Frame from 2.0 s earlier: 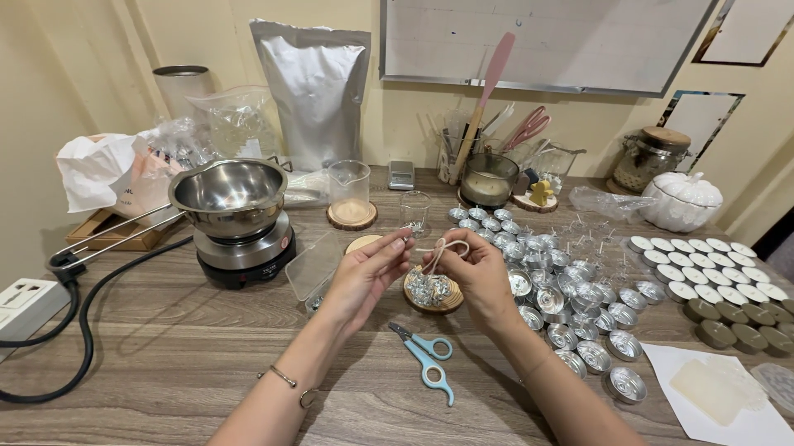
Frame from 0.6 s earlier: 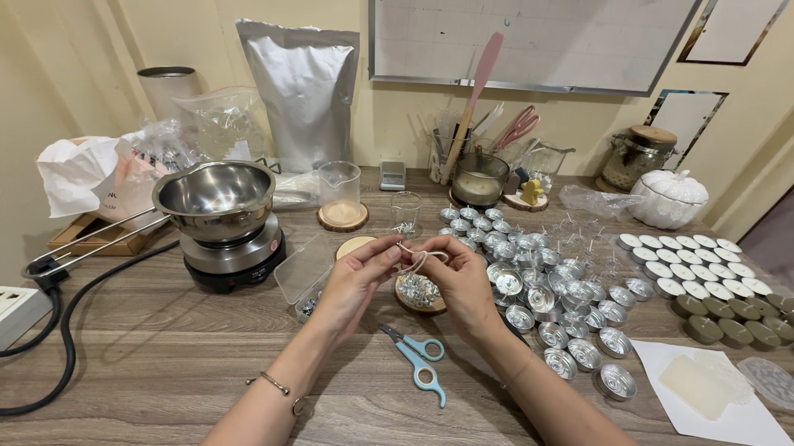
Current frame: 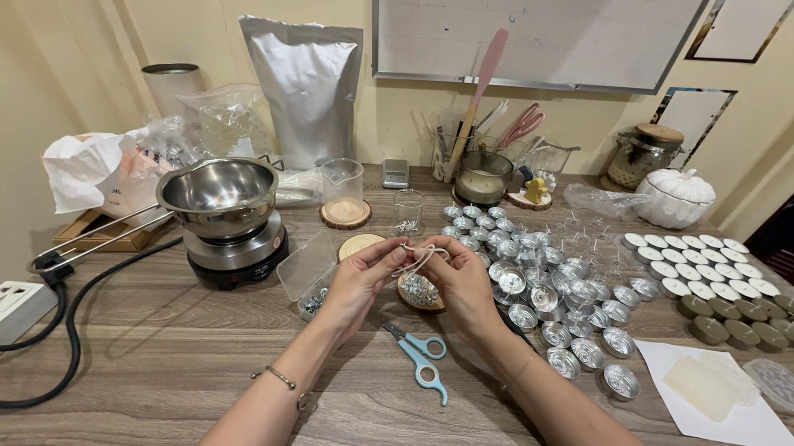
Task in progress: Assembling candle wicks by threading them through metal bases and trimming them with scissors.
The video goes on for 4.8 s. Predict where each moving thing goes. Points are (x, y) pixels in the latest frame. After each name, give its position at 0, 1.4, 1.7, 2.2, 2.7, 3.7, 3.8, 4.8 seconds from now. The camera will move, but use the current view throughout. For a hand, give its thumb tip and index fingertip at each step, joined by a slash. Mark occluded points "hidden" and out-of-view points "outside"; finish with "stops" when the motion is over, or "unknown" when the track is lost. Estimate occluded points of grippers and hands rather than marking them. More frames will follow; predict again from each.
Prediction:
light blue scissors: (417, 357) (417, 357) (417, 357) (417, 357) (416, 349) (418, 295) (417, 295) (410, 307)
white wick string: (422, 255) (423, 256) (424, 257) (417, 257) (404, 238) (405, 238) (404, 238) (398, 258)
small metal wick base: (403, 247) (409, 249) (409, 256) (401, 257) (393, 244) (397, 247) (396, 247) (386, 267)
left hand: (398, 253)/(409, 241) (404, 257)/(411, 245) (406, 262)/(405, 254) (397, 264)/(398, 257) (387, 250)/(387, 245) (389, 250)/(389, 247) (390, 251)/(389, 247) (379, 269)/(379, 261)
right hand: (424, 250)/(419, 249) (421, 253)/(414, 250) (420, 260)/(416, 254) (431, 279)/(435, 266) (441, 374)/(434, 342) (416, 303)/(395, 286) (417, 303)/(395, 285) (406, 313)/(384, 298)

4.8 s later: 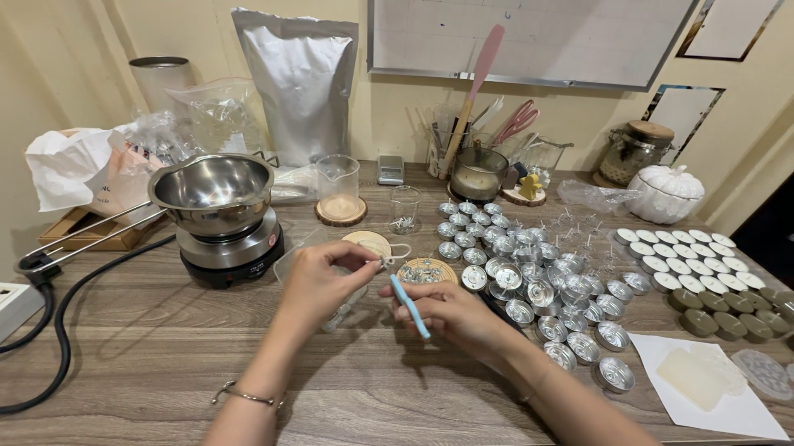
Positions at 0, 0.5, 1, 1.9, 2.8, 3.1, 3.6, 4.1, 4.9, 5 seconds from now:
light blue scissors: (407, 302) (428, 328) (432, 356) stops
white wick string: (395, 254) (386, 285) (386, 285) (393, 279) (363, 263) (361, 249) (361, 246) (381, 248) (395, 238) (384, 241)
left hand: (375, 264)/(375, 257) (364, 264)/(363, 258) (403, 246)/(404, 245) (379, 279)/(377, 271) (357, 247)/(364, 250) (346, 241)/(356, 241) (360, 249)/(364, 250) (345, 272)/(335, 265) (382, 238)/(386, 231) (387, 243)/(391, 237)
right hand: (403, 308)/(380, 294) (428, 342)/(414, 314) (446, 377)/(437, 351) (429, 330)/(433, 328) (370, 268)/(373, 234) (365, 267)/(373, 255) (367, 261)/(370, 254) (384, 254)/(385, 253) (403, 245)/(404, 241) (402, 248)/(404, 244)

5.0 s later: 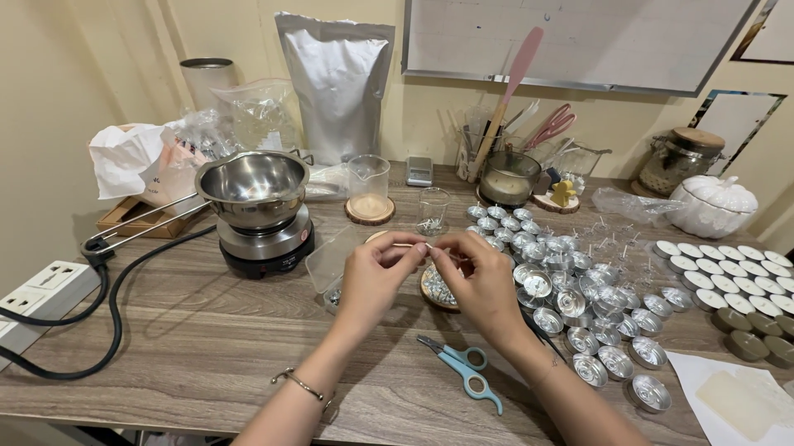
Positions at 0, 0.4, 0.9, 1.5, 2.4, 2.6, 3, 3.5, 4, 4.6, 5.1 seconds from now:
light blue scissors: (463, 368) (463, 368) (463, 368) (463, 368) (463, 368) (463, 368) (463, 368) (461, 368) (460, 362) (434, 293) (436, 296)
white wick string: (417, 245) (423, 251) (430, 253) (427, 255) (431, 254) (425, 256) (430, 254) stops
left hand: (419, 248)/(423, 241) (420, 251)/(424, 244) (422, 258)/(427, 244) (420, 262)/(426, 251) (420, 262)/(423, 251) (421, 263)/(423, 254) (417, 261)/(417, 254) (410, 255)/(411, 249) stops
right hand: (435, 253)/(436, 249) (433, 259)/(436, 254) (434, 258)/(439, 253) (430, 260)/(427, 256) (430, 261)/(428, 257) (431, 261)/(431, 257) (431, 261)/(433, 249) (479, 381)/(466, 355) (473, 382)/(452, 344) (440, 291)/(422, 304) (443, 304)/(420, 298)

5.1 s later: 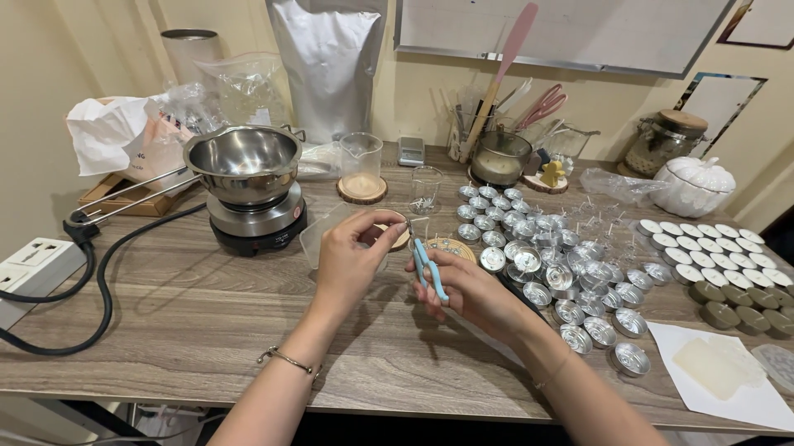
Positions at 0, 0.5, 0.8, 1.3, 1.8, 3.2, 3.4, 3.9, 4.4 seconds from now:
light blue scissors: (426, 264) (426, 264) (423, 261) (494, 226) (501, 226) (434, 321) stops
white wick string: (426, 223) (422, 227) (418, 231) (396, 283) (396, 283) (407, 230) (405, 223) (416, 235) (415, 244)
small metal wick base: (407, 222) (408, 226) (404, 227) (413, 238) hidden hidden hidden hidden hidden
left hand: (400, 226)/(400, 220) (400, 231)/(400, 226) (397, 229)/(397, 225) (410, 239)/(408, 233) (442, 232)/(442, 223) (405, 234)/(404, 227) (399, 226)/(403, 222) (346, 248)/(341, 242) (348, 244)/(347, 245)
right hand: (432, 272)/(409, 267) (431, 271)/(405, 270) (428, 266)/(402, 268) (481, 238)/(463, 221) (498, 228)/(496, 217) (412, 234)/(415, 244) (407, 226)/(401, 229) (421, 235)/(422, 240) (420, 244)/(424, 246)

